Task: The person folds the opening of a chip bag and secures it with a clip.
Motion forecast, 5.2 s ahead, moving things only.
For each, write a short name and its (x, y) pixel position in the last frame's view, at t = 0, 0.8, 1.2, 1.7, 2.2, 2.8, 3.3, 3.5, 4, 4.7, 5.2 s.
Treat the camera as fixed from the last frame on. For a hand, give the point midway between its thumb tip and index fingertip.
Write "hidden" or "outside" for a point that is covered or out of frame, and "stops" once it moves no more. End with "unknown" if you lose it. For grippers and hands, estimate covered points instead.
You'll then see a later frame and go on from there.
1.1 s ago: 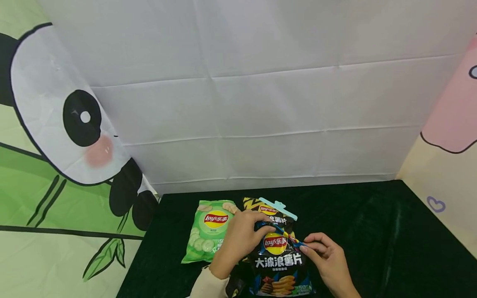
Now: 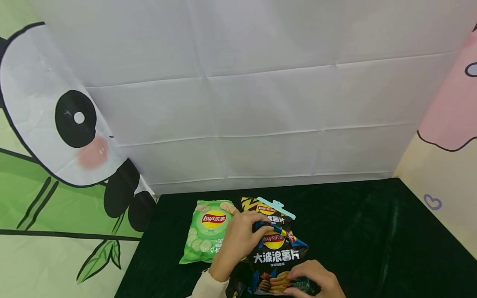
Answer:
beige bag clip: hidden hidden hidden hidden hidden (288, 271) (294, 241) (292, 242) stops
left hand: (265, 223) (265, 225) (265, 225) (265, 226) (266, 226) (266, 227) (267, 227) (268, 230) stops

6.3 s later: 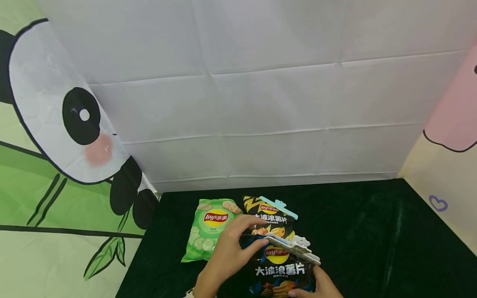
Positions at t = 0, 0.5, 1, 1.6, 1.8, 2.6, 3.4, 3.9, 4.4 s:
blue and black Lay's chip bag: (280, 271) (279, 270) (280, 267) (288, 258) (295, 246) (317, 224) (326, 228) (334, 231) (333, 232)
beige bag clip: (294, 248) (294, 247) (296, 244) (305, 234) (313, 222) (329, 198) (336, 201) (340, 206) (338, 210)
left hand: (260, 231) (247, 260) (258, 271) (263, 261) (268, 254) (289, 244) (304, 250) (314, 252) (315, 254)
right hand: (287, 273) (285, 274) (286, 270) (294, 261) (301, 251) (329, 235) (342, 234) (349, 236) (349, 236)

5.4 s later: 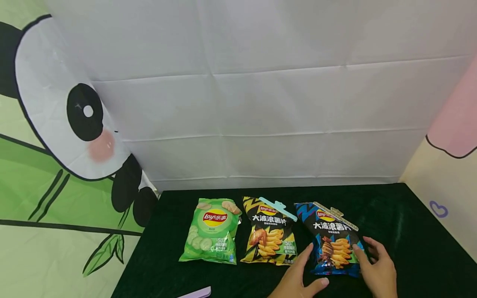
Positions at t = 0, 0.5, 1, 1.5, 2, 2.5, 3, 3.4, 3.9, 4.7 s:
green Lay's chip bag: (212, 230) (212, 230) (212, 230) (212, 230) (213, 230) (214, 230) (214, 230) (210, 225) (205, 217) (254, 247)
left hand: (312, 258) (273, 240) (221, 235) (200, 236) (190, 232) (187, 231) (189, 233) (187, 233) (180, 230) (227, 246)
right hand: (353, 238) (333, 234) (283, 237) (249, 239) (223, 242) (220, 239) (224, 231) (225, 227) (231, 221) (267, 232)

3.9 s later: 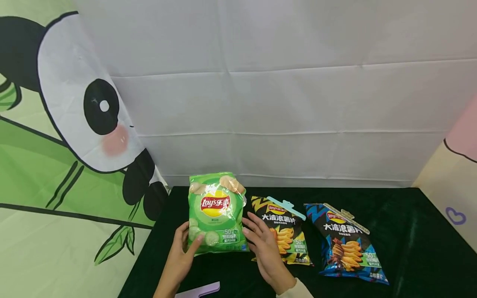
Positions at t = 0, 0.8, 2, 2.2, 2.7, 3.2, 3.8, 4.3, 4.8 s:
green Lay's chip bag: (216, 213) (264, 244) (290, 274) stops
left hand: (191, 225) (237, 243) (256, 219) (277, 217) (294, 227) (290, 226) (286, 227) (286, 231) (290, 232)
right hand: (241, 219) (277, 230) (306, 256) (305, 257) (303, 258) (303, 258) (305, 255) (305, 254) (298, 256)

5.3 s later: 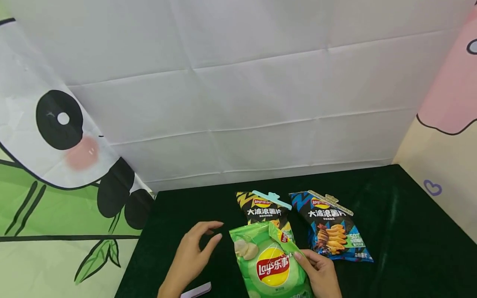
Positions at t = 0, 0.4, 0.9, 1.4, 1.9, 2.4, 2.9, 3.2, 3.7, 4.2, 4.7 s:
green Lay's chip bag: (274, 267) (273, 268) (273, 270) (272, 269) (264, 269) (255, 271) (250, 274) (248, 276) (247, 281) (245, 285) (243, 287)
purple bag clip: (189, 294) (189, 293) (187, 290) (182, 283) (202, 232) (259, 222) (267, 242) (263, 242) (259, 245) (261, 250) (262, 254)
left hand: (218, 230) (191, 286) (188, 282) (182, 276) (196, 225) (248, 218) (259, 233) (257, 235) (253, 239) (255, 246) (257, 249)
right hand: (286, 250) (285, 249) (286, 250) (285, 249) (277, 248) (268, 247) (264, 246) (263, 248) (261, 256) (263, 271) (262, 273)

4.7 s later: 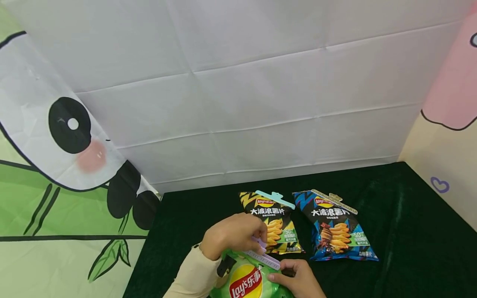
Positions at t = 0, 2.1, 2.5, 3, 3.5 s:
green Lay's chip bag: (247, 286) (227, 257) (211, 236) (207, 222) (211, 227)
purple bag clip: (259, 252) (239, 224) (228, 207) (222, 196) (227, 205)
right hand: (265, 272) (241, 244) (223, 224) (221, 214) (223, 220)

